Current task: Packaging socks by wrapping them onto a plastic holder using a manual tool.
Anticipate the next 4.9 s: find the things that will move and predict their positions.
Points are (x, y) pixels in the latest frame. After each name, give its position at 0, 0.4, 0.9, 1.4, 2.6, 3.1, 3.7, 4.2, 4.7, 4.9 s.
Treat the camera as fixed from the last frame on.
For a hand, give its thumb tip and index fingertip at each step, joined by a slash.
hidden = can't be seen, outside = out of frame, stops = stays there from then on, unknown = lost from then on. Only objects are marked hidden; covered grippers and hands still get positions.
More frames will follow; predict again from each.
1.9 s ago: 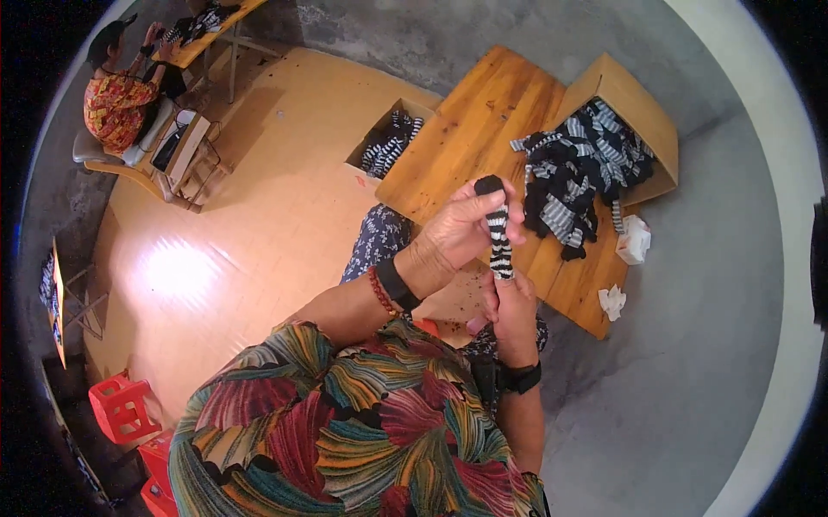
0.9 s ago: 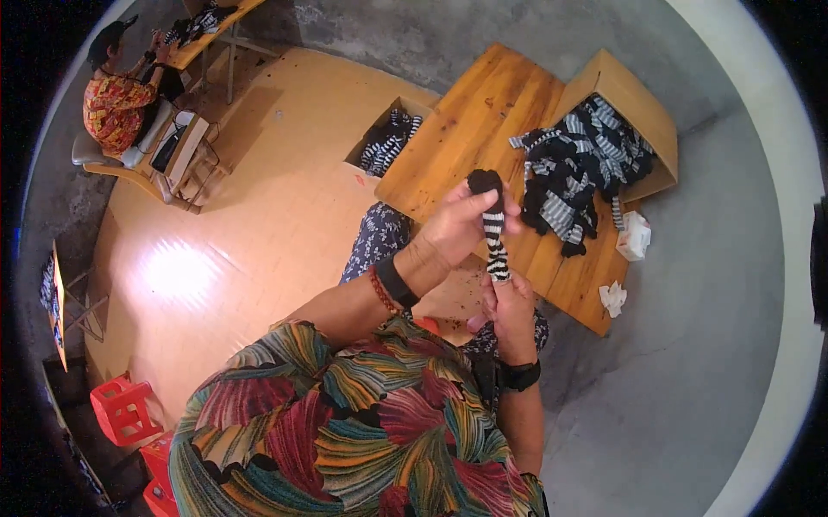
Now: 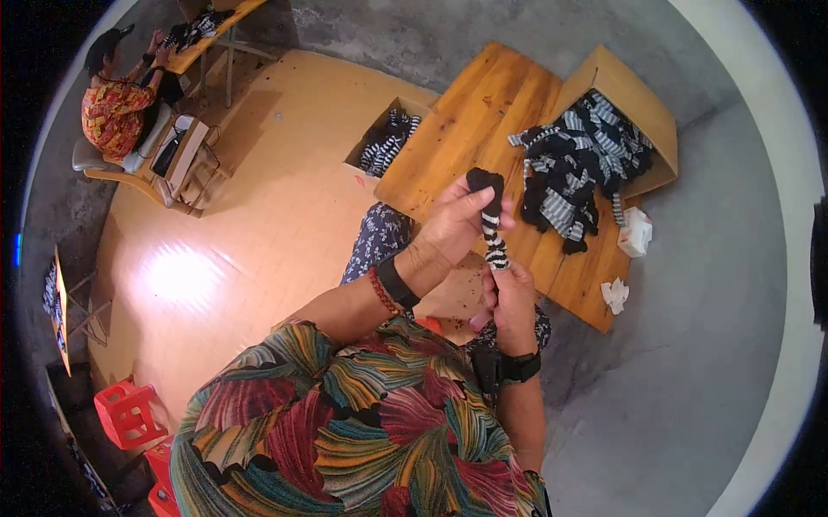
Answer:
black-and-white striped sock: (490, 220) (491, 226) (494, 218) (493, 211) (489, 213) (489, 207) (492, 216) (475, 212) stops
thin black rod tool with pink handle: (486, 310) (486, 314) (492, 294) (484, 315) (484, 313) (482, 314) stops
left hand: (492, 191)/(497, 184) (499, 190)/(495, 196) (495, 188)/(508, 190) (507, 213)/(500, 207) (491, 169)/(501, 172) (500, 192)/(494, 187) (492, 170)/(490, 167) (479, 174)/(479, 176) (479, 169)/(476, 172) (481, 176)/(477, 176)

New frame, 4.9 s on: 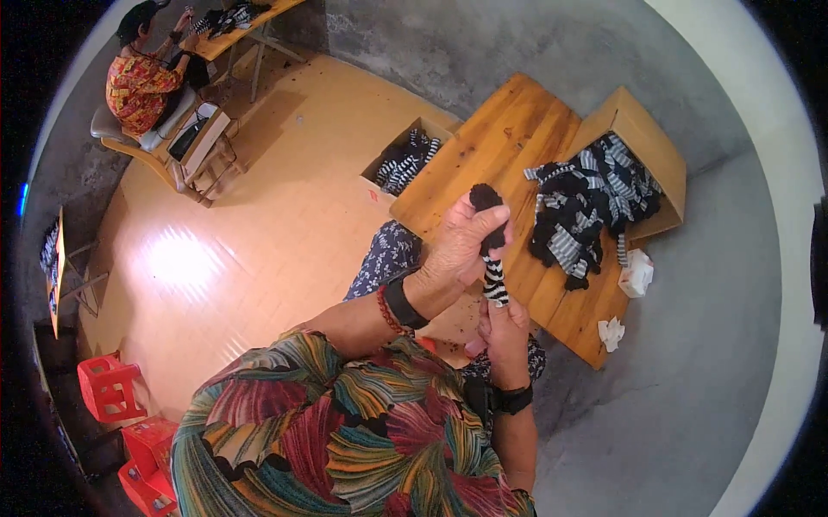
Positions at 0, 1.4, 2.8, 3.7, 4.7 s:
black-and-white striped sock: (493, 242) (499, 261) (505, 243) (491, 245) (487, 254)
left hand: (502, 209)/(498, 208) (523, 232)/(516, 247) (500, 200)/(514, 204) (507, 209)/(507, 220) (507, 215)/(505, 233)
right hand: (499, 294)/(487, 307) (508, 302)/(503, 303) (498, 297)/(488, 308) (488, 293)/(480, 298) (496, 299)/(485, 309)

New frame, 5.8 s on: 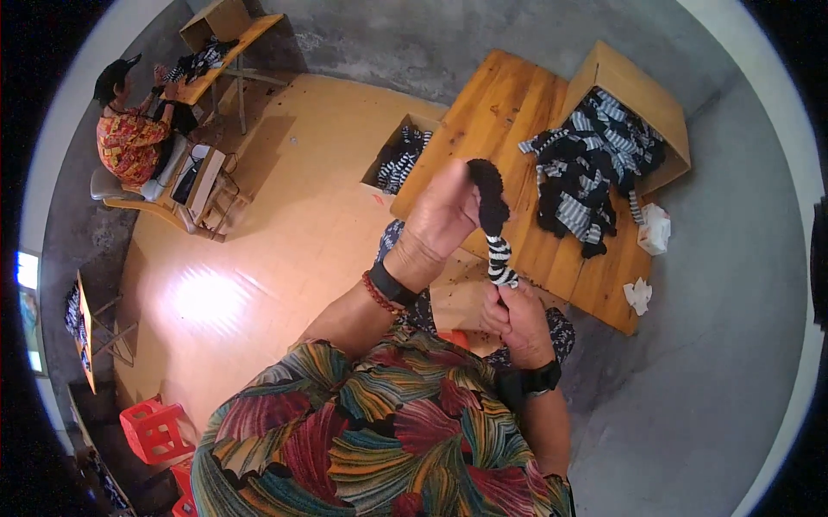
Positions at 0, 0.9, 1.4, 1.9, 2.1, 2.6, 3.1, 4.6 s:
black-and-white striped sock: (494, 221) (504, 230) (494, 228) (500, 231) (505, 218) (498, 238) (509, 238) (500, 239)
left hand: (474, 172)/(494, 171) (493, 185)/(517, 203) (472, 171)/(494, 195) (491, 200)/(505, 218) (477, 180)/(484, 166) (500, 216)/(507, 210) (522, 219)/(521, 222) (494, 201)/(510, 214)
right hand: (501, 281)/(495, 299) (512, 295)/(505, 313) (504, 286)/(497, 306) (495, 284)/(490, 305) (508, 278)/(503, 302) (506, 290)/(506, 314) stops

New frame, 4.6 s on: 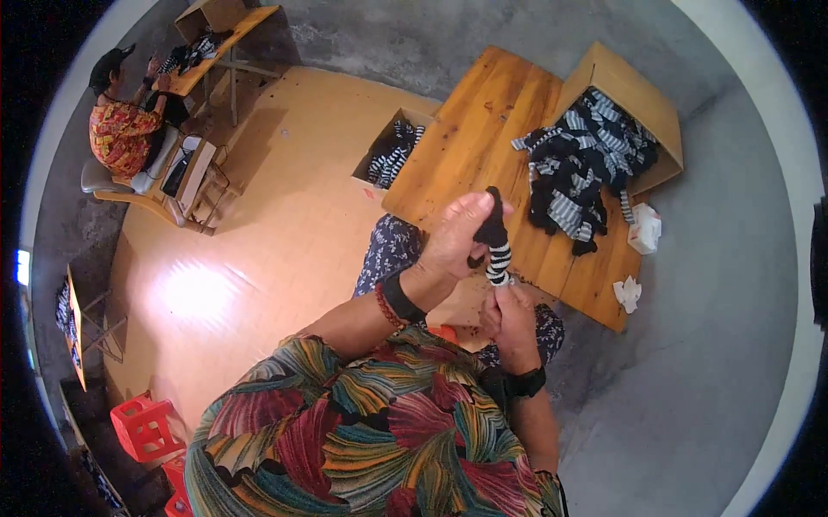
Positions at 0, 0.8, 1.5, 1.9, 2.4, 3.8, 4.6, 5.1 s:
black-and-white striped sock: (494, 235) (497, 224) (507, 238) (495, 231) (490, 226) (498, 238) (512, 262) (498, 256)
thin black rod tool with pink handle: hidden (495, 324) (503, 297) (495, 294) (485, 289) (506, 315) (524, 233) (568, 270)
left hand: (489, 197)/(505, 211) (497, 177)/(501, 188) (516, 205)/(514, 225) (493, 188)/(500, 205) (487, 191)/(496, 201) (498, 212)/(495, 220) (519, 236)/(515, 242) (487, 230)/(487, 231)
right hand: (501, 283)/(494, 306) (504, 277)/(500, 296) (509, 284)/(503, 309) (504, 282)/(495, 306) (492, 278)/(484, 302) (519, 282)/(513, 300) (509, 276)/(510, 275) (544, 295)/(537, 291)

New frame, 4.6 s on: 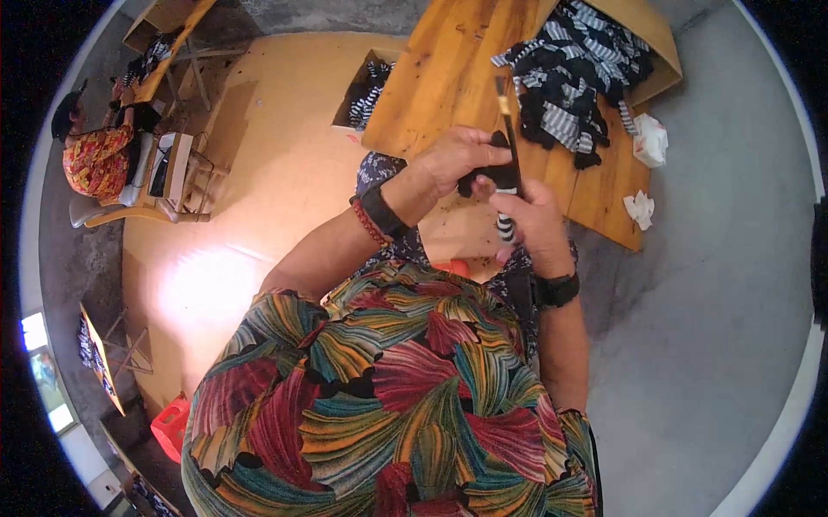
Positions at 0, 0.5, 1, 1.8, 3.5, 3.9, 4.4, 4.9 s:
black-and-white striped sock: (503, 181) (489, 177) (489, 223) (482, 208) (383, 136) (345, 47) hidden hidden
thin black rod tool with pink handle: (512, 149) (568, 184) (556, 176) (577, 178) (526, 181) (545, 183) (558, 191) (576, 201)
left hand: (506, 151)/(503, 159) (472, 151)/(473, 153) (505, 212)/(512, 205) (493, 196)/(496, 189) (380, 123)/(381, 126) (329, 46)/(330, 45) (469, 90)/(467, 84) (525, 115)/(519, 114)
right hand: (502, 197)/(504, 196) (545, 214)/(538, 211) (529, 208)/(523, 201) (532, 215)/(536, 200) (518, 195)/(511, 205) (535, 200)/(529, 204) (546, 207)/(542, 212) (564, 217)/(561, 225)

